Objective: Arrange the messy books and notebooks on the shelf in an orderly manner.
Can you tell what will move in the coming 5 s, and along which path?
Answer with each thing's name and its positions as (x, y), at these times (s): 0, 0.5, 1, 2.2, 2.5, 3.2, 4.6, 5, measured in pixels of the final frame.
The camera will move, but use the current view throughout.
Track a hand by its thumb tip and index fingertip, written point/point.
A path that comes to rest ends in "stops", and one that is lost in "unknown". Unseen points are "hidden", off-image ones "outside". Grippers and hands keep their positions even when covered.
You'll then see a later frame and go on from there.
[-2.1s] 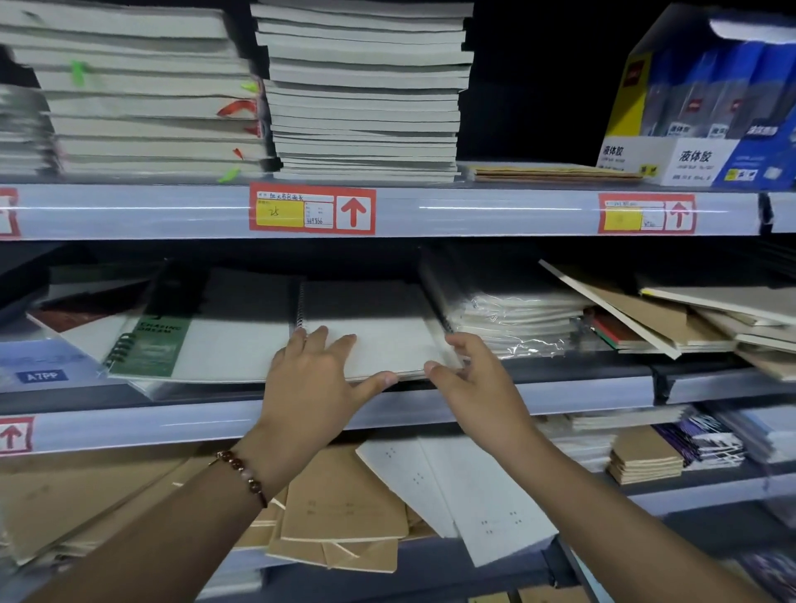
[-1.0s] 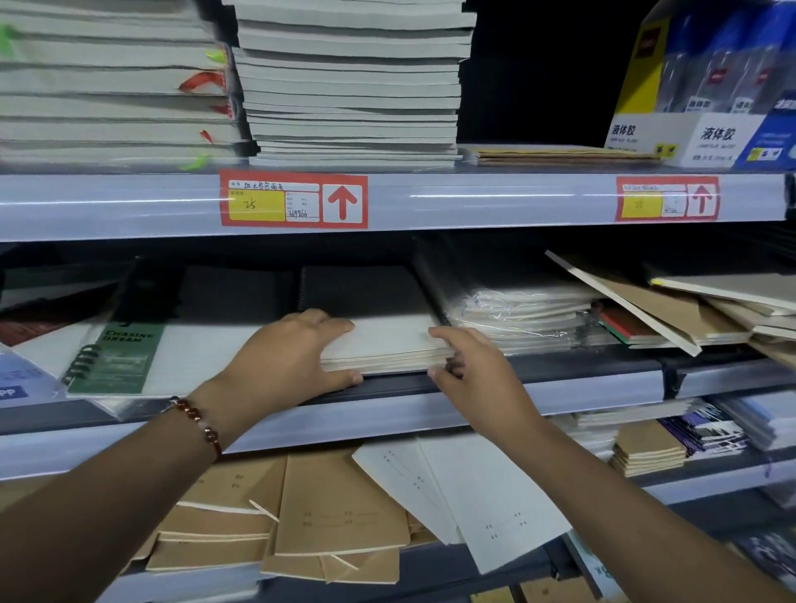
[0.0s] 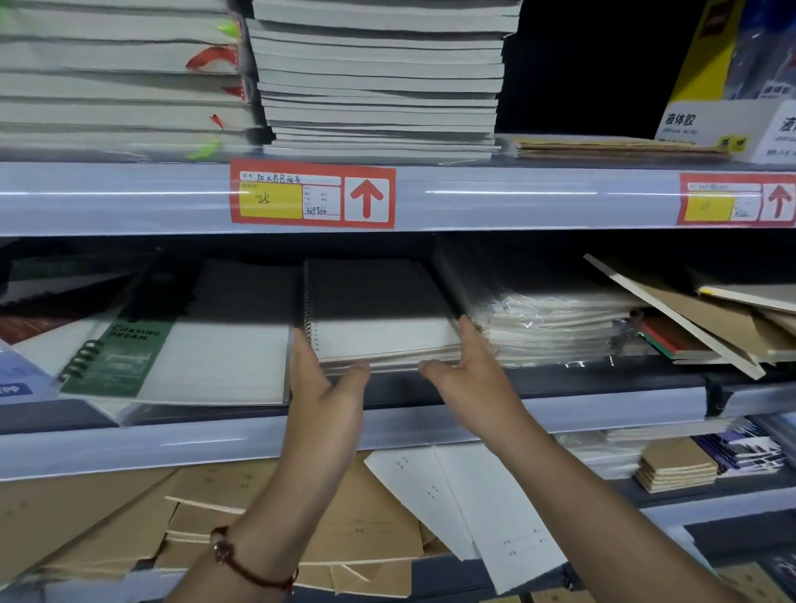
green-and-white spiral notebooks: (189, 332) (189, 332) (189, 332) (189, 332) (148, 319) (117, 340) (193, 310) (199, 315)
green-and-white spiral notebook: (72, 274) (72, 274) (72, 274) (72, 274) (72, 274) (50, 290) (203, 346) (165, 381)
left hand: (370, 357)/(325, 312) (322, 354)/(328, 326) (341, 368)/(339, 321) (194, 401)/(171, 354) (70, 416)/(93, 317) (93, 396)/(61, 336) (280, 397)/(257, 386) (132, 407)/(134, 363)
right hand: (427, 357)/(453, 309) (438, 360)/(447, 315) (426, 356)/(411, 321) (315, 377)/(307, 339) (232, 363)/(251, 329) (213, 376)/(263, 344) (286, 310)/(289, 303) (269, 332)/(308, 313)

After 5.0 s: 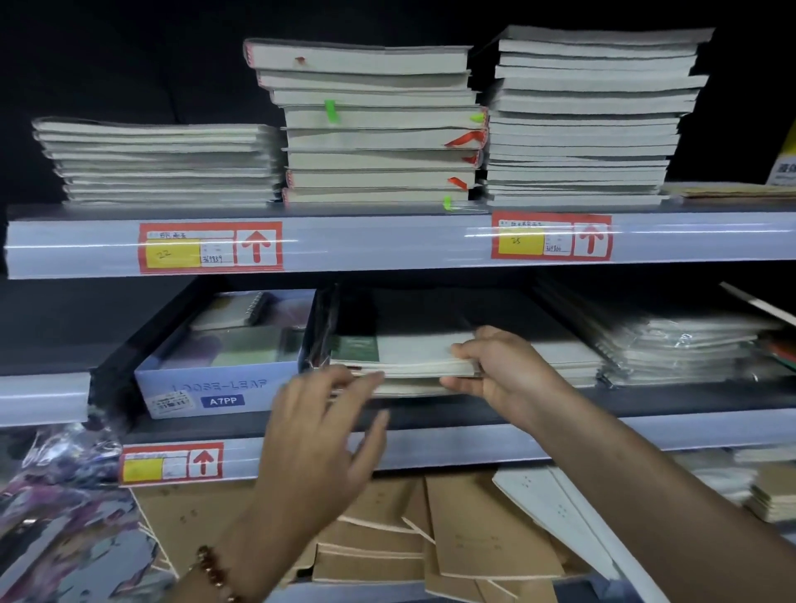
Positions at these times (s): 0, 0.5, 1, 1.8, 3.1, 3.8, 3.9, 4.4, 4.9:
green-and-white spiral notebooks: (400, 336) (398, 346) (396, 343) (384, 334) stops
left hand: (381, 409)/(371, 374) (360, 392)/(347, 356) (358, 396)/(345, 365) (354, 370)/(330, 348) (354, 381)/(328, 357) (357, 346)/(320, 328) (345, 331)/(325, 330) (345, 341)/(335, 339) (344, 363)/(319, 342)
right hand: (449, 350)/(464, 336) (440, 356)/(452, 324) (431, 411)/(442, 340) (422, 372)/(424, 335) (415, 343)/(446, 330) (422, 337)/(449, 330) (429, 339)/(447, 330) (432, 348)/(450, 332) (412, 378)/(425, 335)

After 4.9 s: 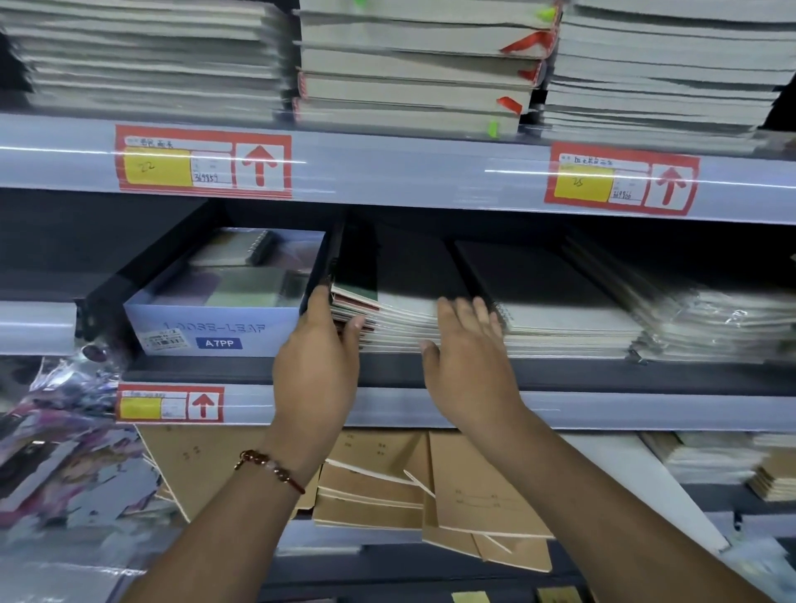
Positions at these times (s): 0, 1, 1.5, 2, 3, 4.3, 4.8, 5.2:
green-and-white spiral notebooks: (396, 288) (385, 326) stops
stack of brown kraft notebooks: (205, 463) (221, 463) (224, 466) (212, 472) (233, 460) (248, 464) (245, 498) (251, 475)
left hand: (355, 314)/(329, 290) (186, 499)/(187, 518) (200, 512)/(204, 529) (143, 511)/(156, 507) (215, 521)/(177, 437) (223, 507)/(203, 452) (228, 509)/(202, 454) (232, 500)/(208, 447)
right hand: (428, 336)/(445, 291) (284, 525)/(269, 522) (242, 518)/(233, 521) (254, 447)/(242, 445) (290, 496)/(293, 489) (269, 529)/(267, 511) (251, 549)/(261, 500) (275, 501)/(265, 459)

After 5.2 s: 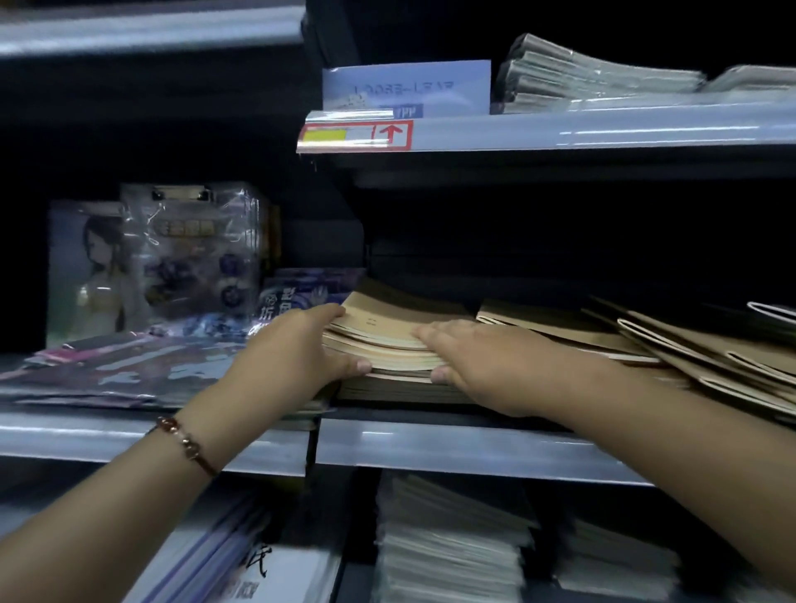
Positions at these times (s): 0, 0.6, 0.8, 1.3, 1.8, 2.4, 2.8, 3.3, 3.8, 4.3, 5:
stack of brown kraft notebooks: (396, 336) (403, 336) (410, 340) (420, 341) (422, 349) (402, 342) (375, 343) stops
stack of brown kraft notebooks: (560, 333) (560, 333) (560, 333) (560, 333) (560, 333) (560, 333) (560, 333) (584, 355) (579, 355) (580, 353) (569, 351)
loose brown kraft notebooks: (709, 354) (709, 354) (709, 354) (709, 354) (709, 354) (709, 354) (709, 354) (780, 359) outside stops
left hand: (370, 364)/(345, 303) (370, 367)/(351, 312) (378, 361)/(352, 314) (365, 304)/(339, 301) (442, 342)/(424, 302) (477, 345)/(445, 335) (556, 372)/(539, 325) (596, 392)/(563, 371) (582, 386)/(548, 358) (581, 382)/(506, 322) (565, 365)/(514, 330)
right hand: (429, 367)/(413, 321) (435, 375)/(418, 330) (450, 353)/(430, 334) (426, 366)/(468, 306) (451, 366)/(494, 319) (484, 413)/(498, 361) (656, 424)/(638, 413) (761, 366)/(742, 411) (729, 429)/(725, 405) (601, 400)/(699, 356) (561, 401)/(634, 341)

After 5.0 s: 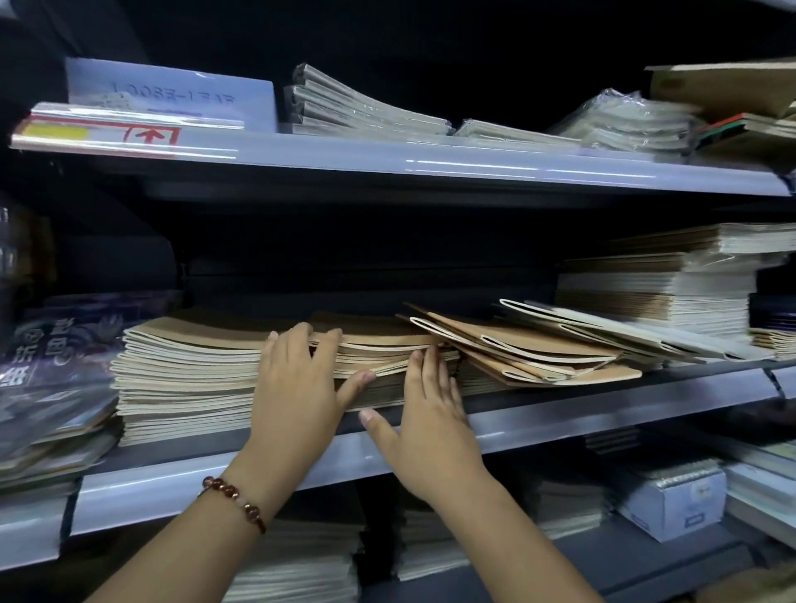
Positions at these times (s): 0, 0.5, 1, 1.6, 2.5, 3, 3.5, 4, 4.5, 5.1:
loose brown kraft notebooks: (522, 348) (522, 348) (522, 348) (522, 348) (526, 349) (520, 350) (525, 352) (536, 350) (518, 334) (525, 328)
thin white exercise books: (619, 331) (619, 331) (619, 331) (619, 331) (619, 331) (619, 331) (619, 331) (619, 331) (606, 295) (649, 261)
left hand: (367, 368)/(328, 341) (366, 370)/(325, 317) (350, 357)/(321, 334) (398, 380)/(375, 328) (593, 397)/(491, 319) (550, 364)/(456, 316) (532, 363)/(474, 323) (570, 386)/(484, 318) (514, 332)/(472, 335) (579, 261)/(518, 253)
right hand: (364, 402)/(422, 339) (397, 389)/(439, 346) (401, 380)/(458, 348) (436, 416)/(429, 391) (600, 345)/(612, 346) (577, 347)/(604, 339) (605, 346)/(627, 348) (596, 347)/(614, 339) (620, 314)/(611, 327) (784, 292)/(749, 343)

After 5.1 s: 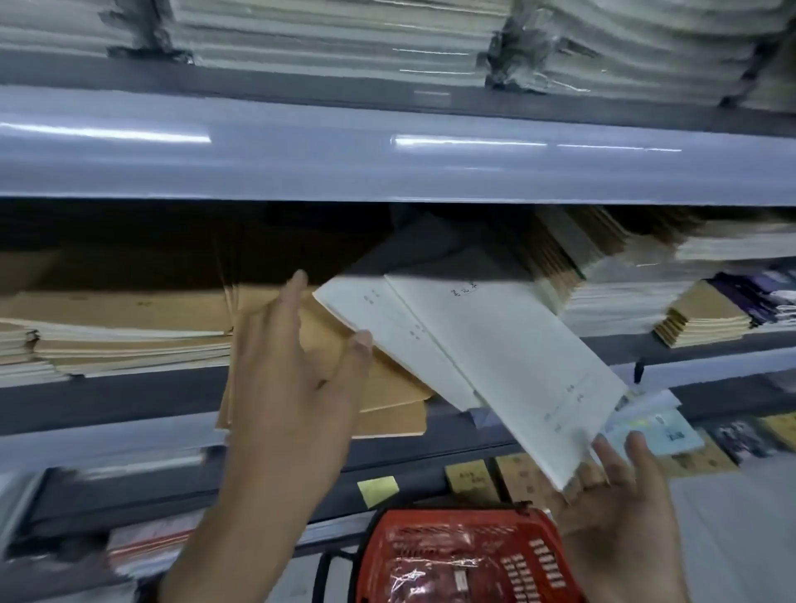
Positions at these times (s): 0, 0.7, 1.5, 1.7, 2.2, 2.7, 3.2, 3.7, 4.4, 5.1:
thin white exercise books: (479, 336) (496, 338) (478, 310) (483, 308) (491, 309) (493, 306) (492, 302) (496, 292) stops
left hand: (368, 320)/(304, 261) (418, 354)/(424, 345) (411, 371)/(418, 386) (403, 358)/(412, 363) (450, 380)/(416, 370) (517, 389)/(463, 291) (497, 396)/(457, 307) (494, 372)/(445, 324) (472, 348)/(455, 275) (483, 341)/(464, 274)
right hand: (631, 416)/(578, 411) (530, 405)/(545, 365) (517, 360)/(549, 311) (522, 353)/(544, 326) (547, 354)/(552, 320) (579, 328)/(563, 322) (558, 339)/(554, 327) (527, 359)/(558, 315) (518, 353)/(538, 311) (498, 360)/(491, 349)

